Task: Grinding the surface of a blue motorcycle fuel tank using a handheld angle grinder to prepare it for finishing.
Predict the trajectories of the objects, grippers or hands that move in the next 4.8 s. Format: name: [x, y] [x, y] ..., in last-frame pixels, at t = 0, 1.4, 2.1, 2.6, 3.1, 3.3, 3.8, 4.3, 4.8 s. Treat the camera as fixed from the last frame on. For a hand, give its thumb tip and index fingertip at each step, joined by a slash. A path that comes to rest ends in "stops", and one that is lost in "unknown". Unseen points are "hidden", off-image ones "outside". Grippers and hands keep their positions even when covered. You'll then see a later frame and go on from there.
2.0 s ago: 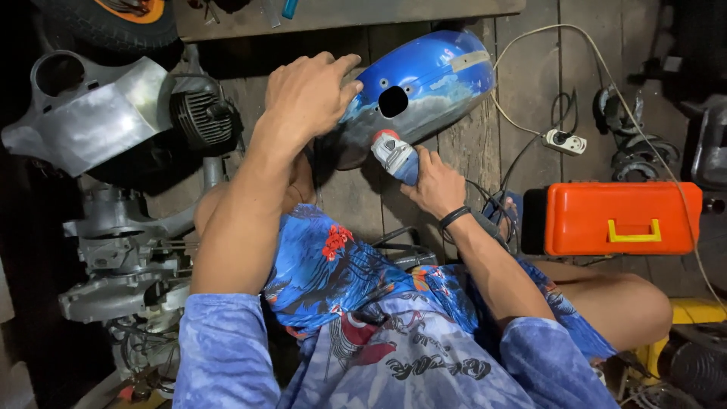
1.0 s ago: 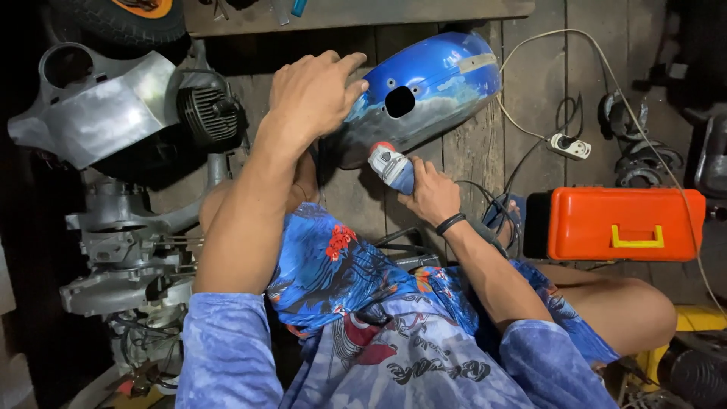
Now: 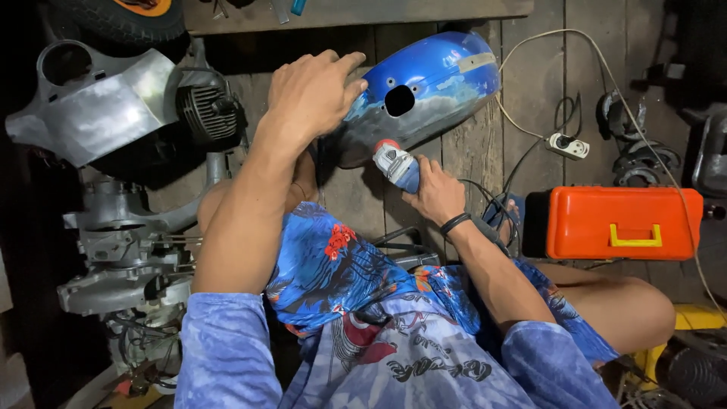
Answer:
blue and grey angle grinder: [402, 170] [407, 173] [405, 174] [411, 174] [410, 176] [410, 176] [411, 175] [400, 176] [379, 168]
right hand: [404, 193]/[419, 161] [407, 197]/[422, 165] [408, 197]/[421, 164] [413, 197]/[425, 163] [413, 198]/[424, 163] [415, 197]/[424, 165] [415, 198]/[427, 163] [406, 198]/[415, 164] [384, 191]/[394, 155]

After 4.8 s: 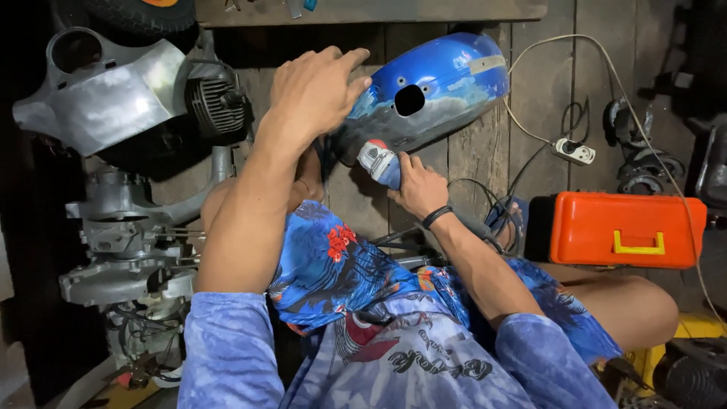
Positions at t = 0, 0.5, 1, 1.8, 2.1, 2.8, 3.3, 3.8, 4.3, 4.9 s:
blue and grey angle grinder: [386, 167] [381, 162] [379, 162] [403, 168] [429, 162] [478, 144] [483, 144] [453, 150] [503, 139] [607, 128]
left hand: [368, 77]/[362, 50] [367, 77]/[361, 49] [366, 76]/[361, 50] [372, 77]/[367, 51] [378, 79]/[374, 51] [379, 80]/[375, 56] [387, 79]/[383, 56] [385, 77]/[382, 53] [371, 83]/[370, 64] [394, 95]/[395, 59]
right hand: [390, 190]/[402, 155] [385, 186]/[398, 154] [384, 185]/[396, 152] [408, 192]/[419, 157] [428, 187]/[444, 152] [467, 168]/[494, 149] [471, 167]/[501, 143] [446, 174]/[470, 142] [495, 170]/[523, 133] [585, 154]/[632, 118]

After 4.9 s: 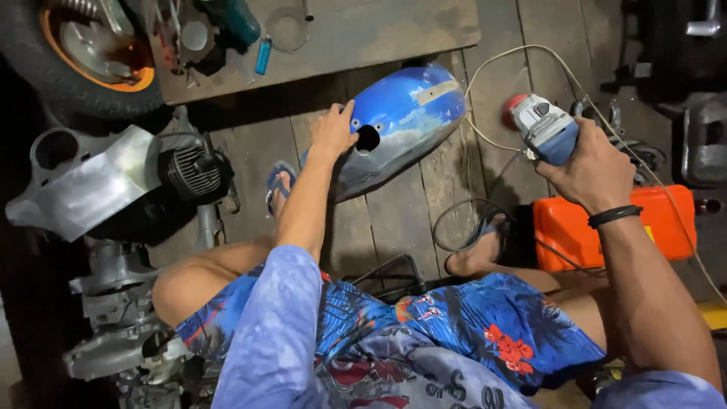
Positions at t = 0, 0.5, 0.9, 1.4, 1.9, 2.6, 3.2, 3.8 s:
blue and grey angle grinder: [553, 136] [552, 126] [554, 120] [532, 117] [495, 121] [456, 123] [412, 109] [409, 100]
blue, partly stripped motorcycle tank shell: [395, 128] [404, 154] [393, 125] [373, 106] [362, 107] [383, 110] [386, 129] [382, 133]
left hand: [356, 132]/[351, 100] [354, 138]/[357, 117] [332, 100]/[333, 110] [304, 110]/[305, 117] [281, 171]/[261, 179] [331, 198]/[335, 202] [347, 217]/[355, 218] [339, 210]/[344, 212]
right hand: [537, 165]/[576, 124] [535, 153]/[574, 113] [533, 148]/[575, 110] [519, 147]/[552, 105] [487, 152]/[516, 113] [449, 155]/[473, 108] [412, 134]/[428, 92] [410, 124]/[422, 83]

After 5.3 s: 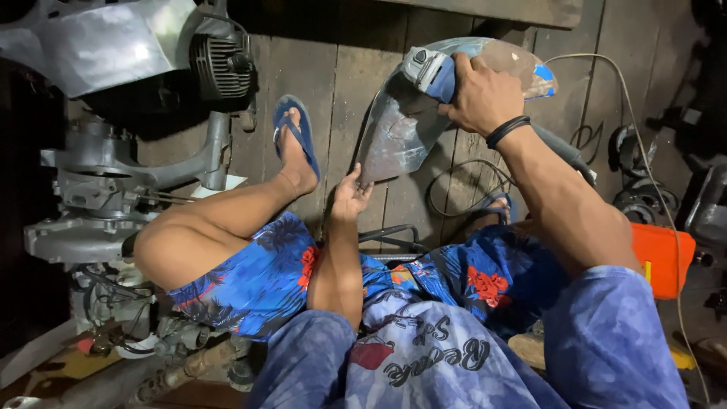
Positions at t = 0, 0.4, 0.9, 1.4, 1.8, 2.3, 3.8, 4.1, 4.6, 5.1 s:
blue and grey angle grinder: [438, 77] [425, 84] [429, 74] [431, 63] [413, 73] [412, 72] [404, 88] [395, 95] [423, 75] [454, 67]
right hand: [439, 109]/[462, 62] [429, 115]/[451, 72] [429, 105]/[452, 64] [433, 94]/[455, 47] [415, 105]/[436, 59] [414, 105]/[434, 60] [415, 119]/[423, 69] [415, 122]/[417, 81] [436, 106]/[445, 58] [456, 100]/[475, 52]

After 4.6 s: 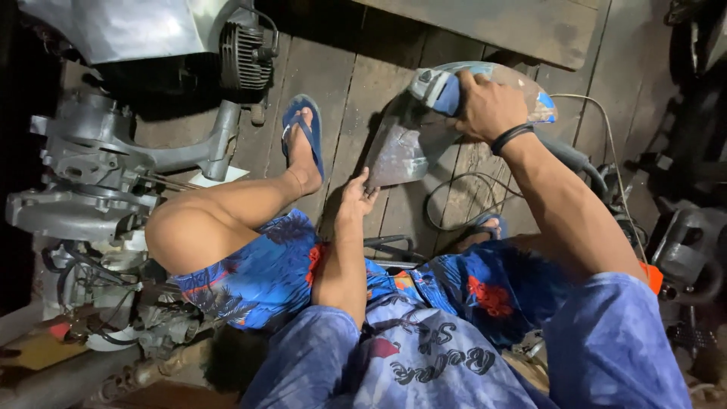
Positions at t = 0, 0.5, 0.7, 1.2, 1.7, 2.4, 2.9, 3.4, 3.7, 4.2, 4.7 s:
blue and grey angle grinder: [444, 93] [473, 90] [461, 98] [466, 78] [452, 76] [450, 69] [443, 74] [435, 76] [440, 75] [463, 82] [541, 63]
blue, partly stripped motorcycle tank shell: [432, 112] [432, 110] [433, 110] [433, 110] [432, 109] [434, 108] [434, 107] [433, 106] [433, 106] [436, 112] [446, 105]
right hand: [452, 124]/[466, 80] [471, 121]/[494, 79] [452, 127]/[482, 86] [461, 109]/[490, 76] [450, 107]/[479, 69] [446, 99]/[473, 56] [446, 106]/[468, 64] [435, 106]/[459, 65] [441, 104]/[462, 65] [472, 110]/[481, 54] [550, 80]/[562, 29]

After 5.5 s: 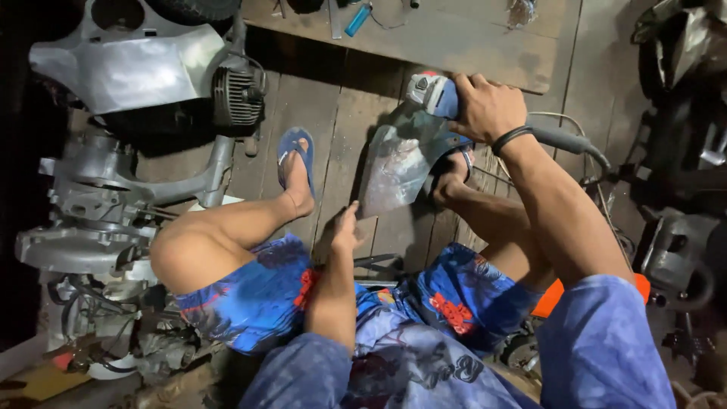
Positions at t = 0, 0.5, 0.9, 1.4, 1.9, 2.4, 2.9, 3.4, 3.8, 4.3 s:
blue and grey angle grinder: [444, 98] [438, 100] [439, 94] [436, 101] [421, 103] [417, 106] [407, 111] [400, 117] [393, 126] [403, 123]
left hand: [354, 202]/[357, 218] [410, 86]/[425, 72] [458, 120]/[477, 83] [289, 101]/[285, 80] [291, 101]/[282, 80] [290, 96]/[280, 74] stops
right hand: [446, 128]/[456, 77] [435, 126]/[457, 90] [460, 116]/[468, 86] [436, 128]/[458, 94] [424, 131]/[444, 98] [417, 135]/[439, 96] [414, 139]/[428, 97] [406, 140]/[421, 106] [403, 150]/[412, 113] [408, 151]/[420, 110]

